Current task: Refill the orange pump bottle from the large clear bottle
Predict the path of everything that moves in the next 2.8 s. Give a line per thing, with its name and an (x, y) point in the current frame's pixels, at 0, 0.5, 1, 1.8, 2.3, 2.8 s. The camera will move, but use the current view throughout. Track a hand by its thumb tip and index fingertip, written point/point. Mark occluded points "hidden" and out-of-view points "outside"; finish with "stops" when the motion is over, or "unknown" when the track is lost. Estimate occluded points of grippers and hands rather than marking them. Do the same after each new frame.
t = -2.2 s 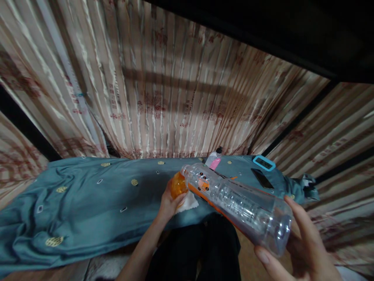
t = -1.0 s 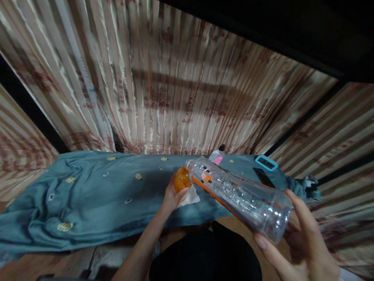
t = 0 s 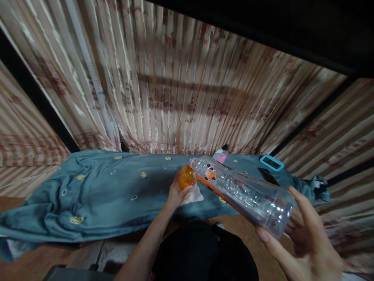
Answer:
right hand: (256, 225)/(289, 190) (255, 223)/(288, 188) (257, 219)/(288, 185) (259, 222)/(289, 188) (258, 220)/(288, 185) (261, 219)/(288, 184)

